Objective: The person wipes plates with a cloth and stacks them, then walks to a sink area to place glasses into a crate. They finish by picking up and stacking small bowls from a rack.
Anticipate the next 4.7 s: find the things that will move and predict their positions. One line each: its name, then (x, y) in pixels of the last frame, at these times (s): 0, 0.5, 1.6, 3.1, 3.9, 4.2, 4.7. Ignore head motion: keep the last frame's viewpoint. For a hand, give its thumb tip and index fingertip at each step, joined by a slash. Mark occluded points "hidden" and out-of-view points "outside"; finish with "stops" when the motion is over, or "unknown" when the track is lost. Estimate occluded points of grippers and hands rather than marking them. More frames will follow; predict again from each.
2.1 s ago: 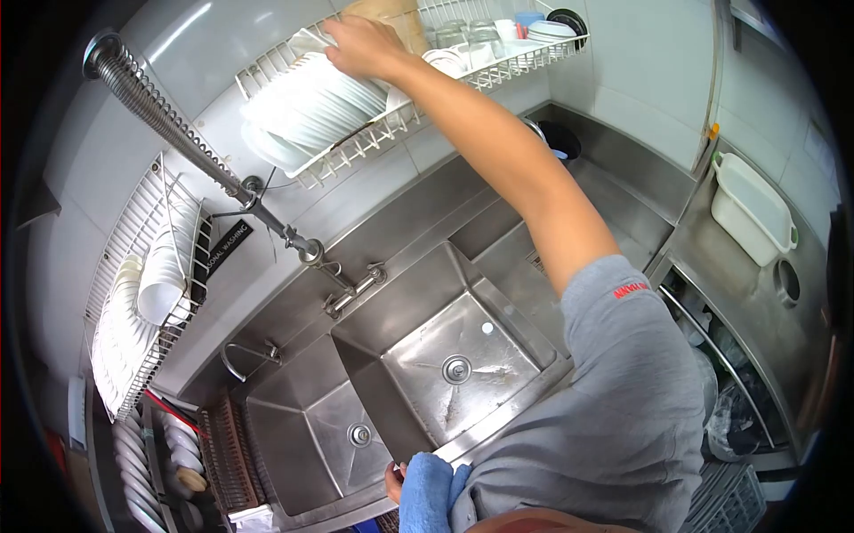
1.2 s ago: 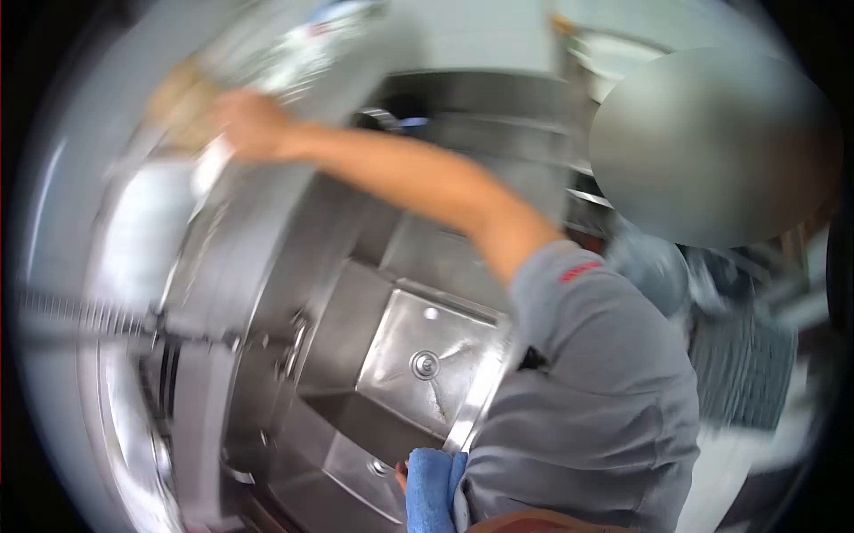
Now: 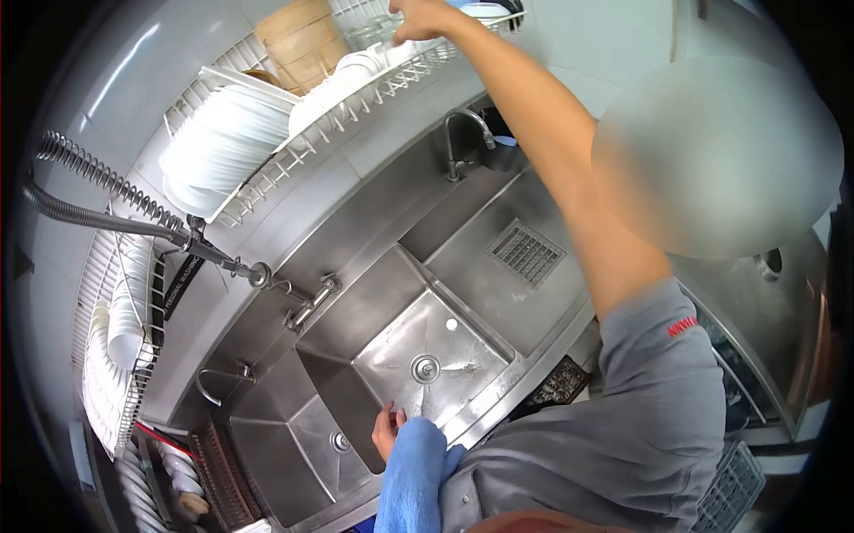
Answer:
short clear drinking glass: hidden hidden (378, 308) (535, 376) (713, 449) (734, 457) (724, 463)
tall clear drinking glass: hidden hidden (301, 47) (748, 251) (725, 512) (696, 532) (712, 504)
left hand: (400, 412)/(392, 405) (387, 423)/(377, 420) (379, 312)/(353, 296) (536, 378)/(532, 344) (724, 444)/(719, 426) (745, 452)/(740, 435) (736, 456)/(727, 442)
right hand: (395, 35)/(394, 16) (395, 49)/(406, 23) (303, 54)/(312, 41) (730, 202)/(735, 182) (730, 497)/(720, 500) (697, 516)/(696, 517) (698, 509)/(698, 508)

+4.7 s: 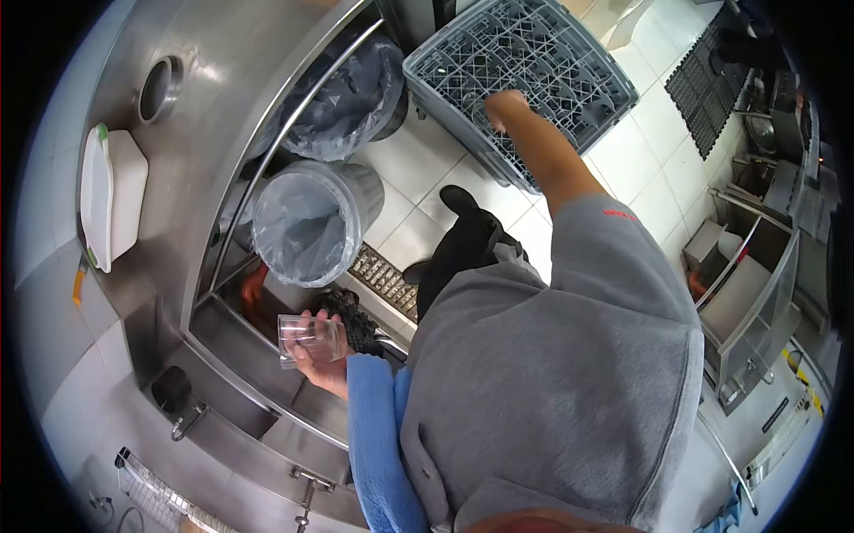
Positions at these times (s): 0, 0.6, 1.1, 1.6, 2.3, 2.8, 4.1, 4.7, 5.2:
short clear drinking glass: (312, 340) (361, 255) (524, 157) hidden hidden hidden hidden hidden hidden
clear glass tumbler: hidden hidden hidden hidden hidden hidden hidden (200, 526) (219, 398)
clear glass tumbler: hidden hidden hidden hidden hidden hidden (159, 505) (144, 468) (283, 338)
left hand: (293, 349)/(290, 322) (358, 250)/(337, 248) (462, 203)/(444, 182) (344, 292)/(357, 287) (276, 449)/(273, 443) (237, 525)/(234, 528) (166, 512)/(173, 523) outside/(194, 532) (217, 410)/(202, 392)
right hand: (505, 132)/(506, 126) (436, 187)/(428, 167) (527, 162)/(523, 139) (505, 153)/(507, 137) (391, 234)/(383, 217) (174, 497)/(168, 498) (159, 500)/(156, 509) (140, 475)/(136, 471) (288, 345)/(281, 316)

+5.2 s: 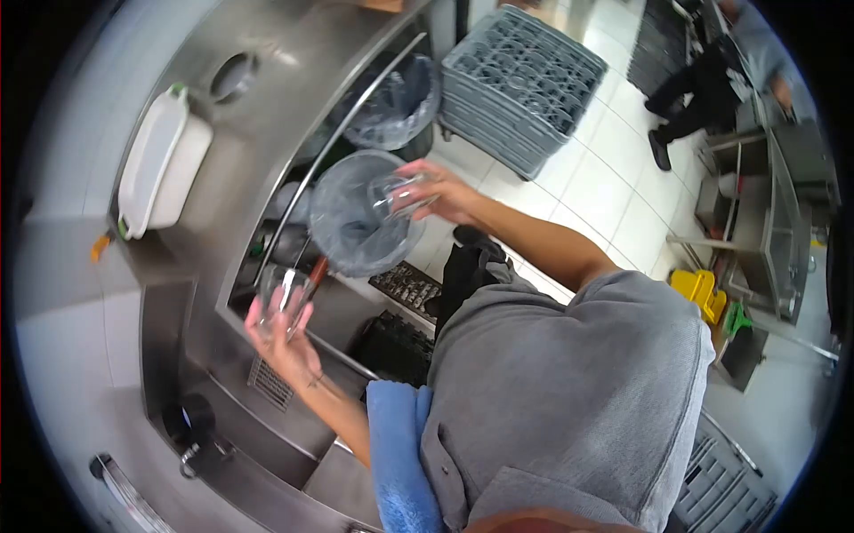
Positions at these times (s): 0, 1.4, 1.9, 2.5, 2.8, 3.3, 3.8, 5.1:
clear glass tumbler: (283, 301) (546, 144) hidden hidden hidden hidden hidden hidden
clear glass tumbler: (399, 196) (561, 114) hidden hidden hidden hidden hidden hidden
clear glass tumbler: hidden hidden hidden hidden outside hidden hidden (357, 237)
clear glass tumbler: hidden hidden hidden hidden outside outside outside (454, 151)
left hand: (276, 312)/(255, 298) (562, 134)/(553, 133) (478, 163)/(471, 161) (279, 485)/(271, 487) outside outside outside (356, 242)/(336, 224)
right hand: (410, 190)/(398, 174) (564, 120)/(551, 114) (532, 118)/(526, 113) (186, 471)/(180, 475) outside outside outside (464, 145)/(452, 133)

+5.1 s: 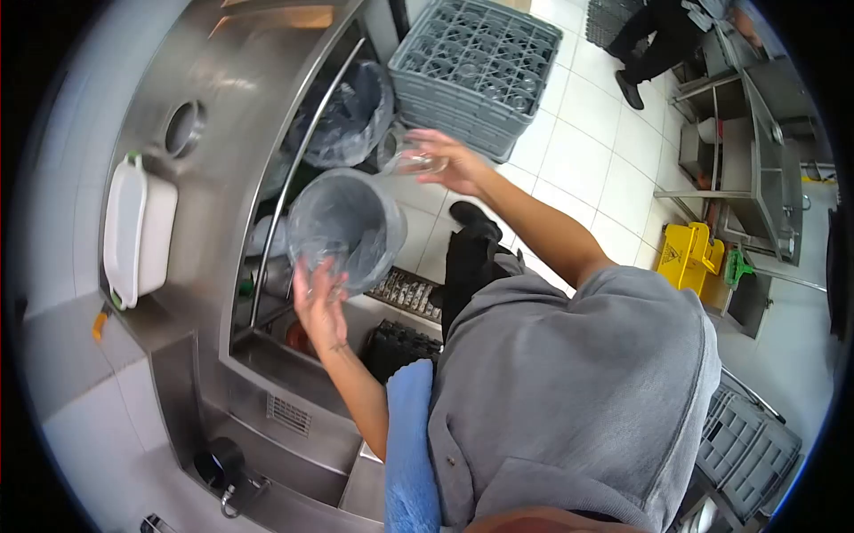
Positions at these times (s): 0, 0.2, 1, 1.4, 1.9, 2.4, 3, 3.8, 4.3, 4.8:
clear glass tumbler: (324, 266) (414, 158) (494, 68) (496, 77) hidden hidden hidden hidden hidden hidden
clear glass tumbler: (412, 155) (507, 88) (529, 66) (528, 73) hidden hidden hidden hidden hidden hidden
left hand: (322, 276)/(302, 256) (427, 155)/(403, 140) (510, 75)/(503, 65) (505, 74)/(501, 67) (512, 97)/(502, 87) (367, 381)/(357, 385) outside outside outside outside
right hand: (420, 148)/(407, 136) (517, 90)/(512, 77) (537, 70)/(525, 63) (531, 74)/(522, 72) (533, 80)/(524, 70) (352, 267)/(334, 270) outside outside outside outside

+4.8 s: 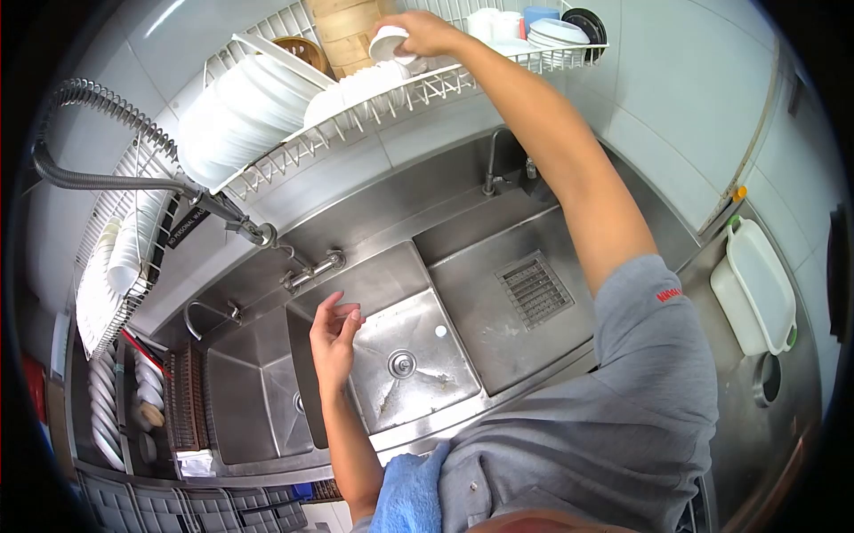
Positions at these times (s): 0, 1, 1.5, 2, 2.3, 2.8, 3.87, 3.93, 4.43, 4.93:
short stack of small white bowls: (390, 45) (444, 362) (412, 355) (415, 366) (422, 368) (424, 361) (430, 362) (432, 361) (426, 364) (435, 361)
stack of small white bowls: hidden (406, 65) (400, 70) (395, 75) (392, 78) (393, 78) (394, 69) (395, 67) (399, 62) hidden
left hand: (356, 312)/(343, 294) (414, 341)/(443, 335) (390, 345)/(407, 335) (394, 358)/(412, 345) (402, 358)/(419, 345) (405, 351)/(423, 339) (410, 352)/(430, 340) (412, 352)/(431, 340) (403, 355)/(424, 344) (415, 349)/(436, 340)
right hand: (397, 52)/(375, 34) (453, 365)/(428, 345) (359, 92)/(366, 66) (358, 84)/(367, 63) (367, 91)/(367, 68) (364, 96)/(341, 87) (400, 83)/(384, 74) (394, 74)/(383, 62) (395, 45)/(398, 40) (460, 141)/(416, 97)

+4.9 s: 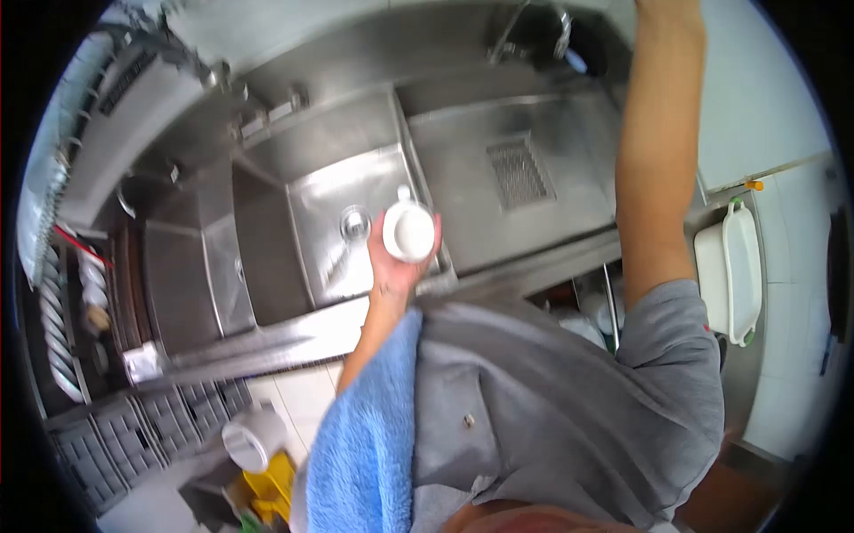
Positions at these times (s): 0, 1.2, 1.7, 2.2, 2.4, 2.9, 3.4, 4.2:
short stack of small white bowls: (408, 232) (443, 278) (445, 270) (433, 270) (438, 269) (438, 266) (437, 263) (434, 270)
stack of small white bowls: hidden (463, 303) (460, 306) (445, 307) (446, 301) (445, 298) stops
small white bowl: hidden hidden hidden outside outside hidden hidden (448, 314)
left hand: (386, 215)/(413, 206) (431, 253)/(456, 257) (427, 253)/(453, 254) (422, 247)/(443, 242) (417, 249)/(455, 257) unknown

